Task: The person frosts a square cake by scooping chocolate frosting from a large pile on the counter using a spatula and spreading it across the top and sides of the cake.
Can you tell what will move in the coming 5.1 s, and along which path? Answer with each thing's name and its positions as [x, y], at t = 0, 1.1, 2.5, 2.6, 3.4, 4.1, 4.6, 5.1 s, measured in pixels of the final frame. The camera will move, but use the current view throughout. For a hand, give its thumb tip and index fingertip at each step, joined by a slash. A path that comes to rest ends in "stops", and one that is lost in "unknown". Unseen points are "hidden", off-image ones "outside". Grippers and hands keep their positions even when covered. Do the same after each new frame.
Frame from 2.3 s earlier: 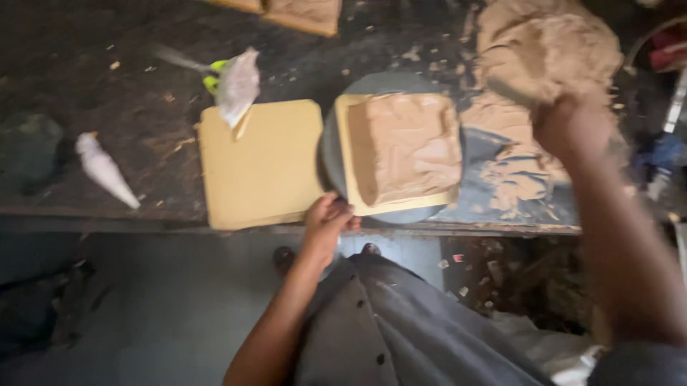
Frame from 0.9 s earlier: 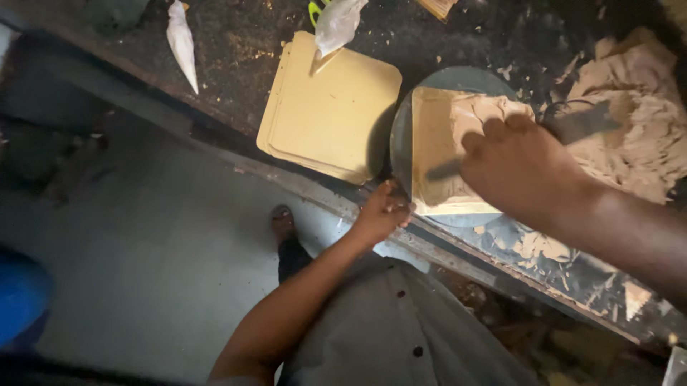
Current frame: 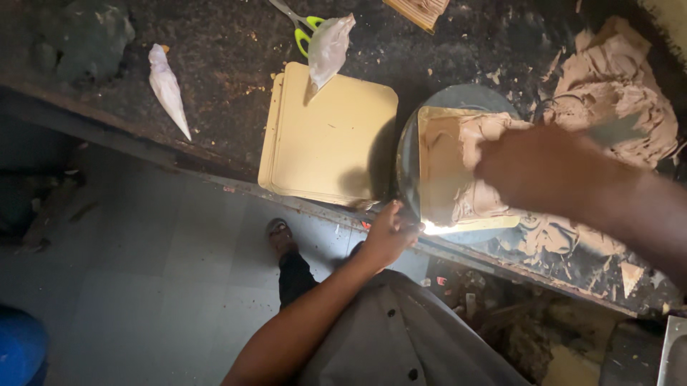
square chocolate-frosted cake on gold board: [472, 166] [472, 166] [472, 171] [467, 173] [475, 168] [479, 167] [491, 169] [491, 169]
round dark grey turntable: [467, 164] [467, 164] [468, 173] [468, 172] [472, 167] [474, 168] [482, 170] [482, 170]
long metal icing spatula: [574, 142] [566, 162] [570, 202] [549, 163] [573, 172] [558, 176] [548, 128] [587, 94]
left hand: [423, 228]/[406, 203] [413, 218]/[409, 204] [388, 194]/[403, 184] [389, 198]/[401, 191] [389, 203]/[399, 195] [395, 202]/[400, 181] [415, 225]/[396, 178] [419, 229]/[400, 180]
right hand: [514, 174]/[503, 173] [521, 190]/[520, 184] [532, 223]/[525, 216] [542, 198]/[512, 178] [526, 178]/[521, 173] [526, 186]/[519, 183] [507, 153]/[503, 148] [508, 138]/[508, 132]

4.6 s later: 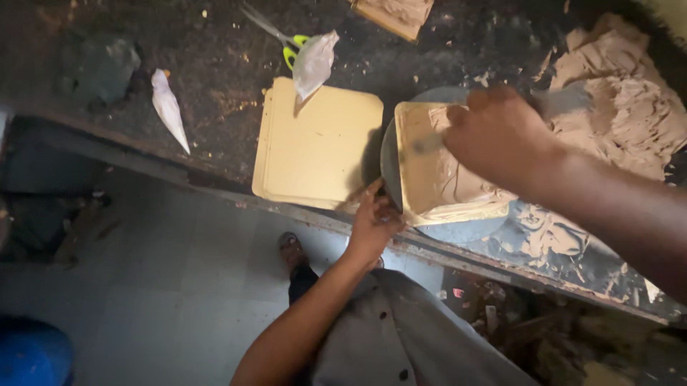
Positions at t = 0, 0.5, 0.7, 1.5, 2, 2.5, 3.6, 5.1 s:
square chocolate-frosted cake on gold board: [456, 161] [456, 161] [456, 161] [461, 173] [450, 161] [450, 161] [433, 166] [465, 170]
round dark grey turntable: [453, 164] [453, 164] [453, 164] [455, 177] [442, 163] [442, 163] [432, 170] [461, 169]
long metal icing spatula: [510, 119] [544, 85] [542, 212] [529, 253] [462, 239] [518, 267] [534, 249] [534, 249]
triangular serrated icing comb: [653, 289] [653, 289] [653, 289] [653, 289] [653, 289] [653, 289] [517, 225] [527, 201]
left hand: [404, 224]/[384, 179] [407, 227]/[387, 181] [404, 224]/[385, 182] [392, 222]/[373, 194] [384, 246]/[380, 233] [443, 266]/[434, 250] [346, 212]/[343, 200] [393, 202]/[360, 164]
right hand: [474, 145]/[472, 142] [477, 132]/[477, 126] [507, 233]/[505, 230] [523, 264]/[518, 252] [495, 286]/[492, 278] [556, 306]/[551, 303] [560, 258]/[564, 255] [576, 243]/[569, 240]

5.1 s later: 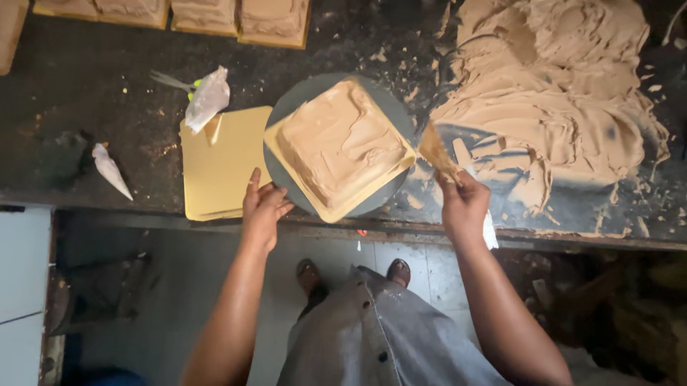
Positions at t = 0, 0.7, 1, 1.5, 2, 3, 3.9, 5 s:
square chocolate-frosted cake on gold board: [339, 146] [334, 145] [331, 145] [334, 144] [334, 144] [341, 144] [323, 145] hidden
triangular serrated icing comb: [437, 152] [425, 123] [413, 125] [400, 134] [379, 206] [402, 164] [504, 232] [487, 288]
left hand: [282, 191]/[256, 170] [274, 189]/[253, 159] [295, 195]/[259, 158] [297, 196]/[262, 158] [300, 197]/[262, 163] [286, 203]/[265, 189] [360, 243]/[371, 244] [433, 237]/[438, 242]
right hand: [442, 174]/[438, 174] [434, 145]/[433, 158] [421, 147]/[418, 157] [409, 155]/[408, 167] [396, 225]/[394, 227] [404, 191]/[405, 188] [541, 255]/[539, 249] [521, 322]/[527, 319]

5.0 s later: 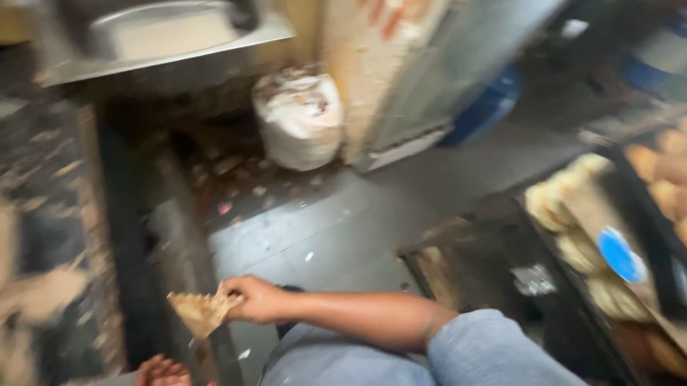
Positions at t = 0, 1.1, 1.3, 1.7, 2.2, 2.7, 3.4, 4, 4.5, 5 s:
triangular serrated icing comb: [202, 311] outside outside outside outside outside outside outside outside outside
left hand: outside/[152, 374] outside outside outside outside outside outside outside outside outside
right hand: [221, 318]/[218, 306] outside outside outside outside outside outside outside outside outside

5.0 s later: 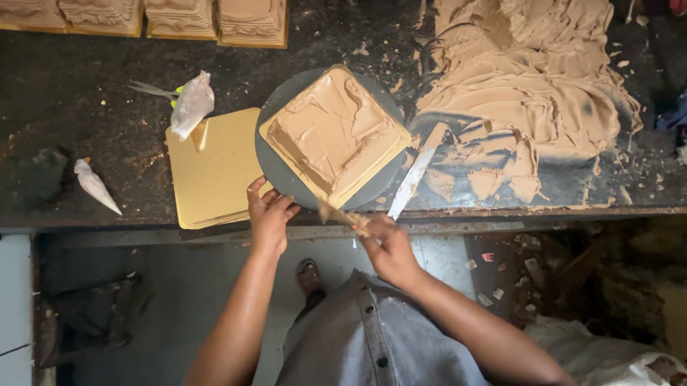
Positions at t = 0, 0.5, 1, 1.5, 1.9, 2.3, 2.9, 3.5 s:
triangular serrated icing comb: [341, 217] [471, 191] [439, 149] [414, 114] [404, 121] [370, 182] [460, 204] [412, 131]
left hand: [290, 197]/[268, 177] [292, 197]/[260, 174] [311, 193]/[249, 139] [315, 192]/[253, 142] [316, 191]/[254, 141] [316, 191]/[257, 140] [317, 194]/[256, 152] [282, 179]/[241, 146]
right hand: [368, 234]/[366, 235] [477, 219]/[473, 209] [451, 167]/[453, 160] [420, 137]/[417, 136] [411, 146]/[406, 151] [385, 205]/[376, 191] [461, 223]/[459, 220] [420, 156]/[416, 159]

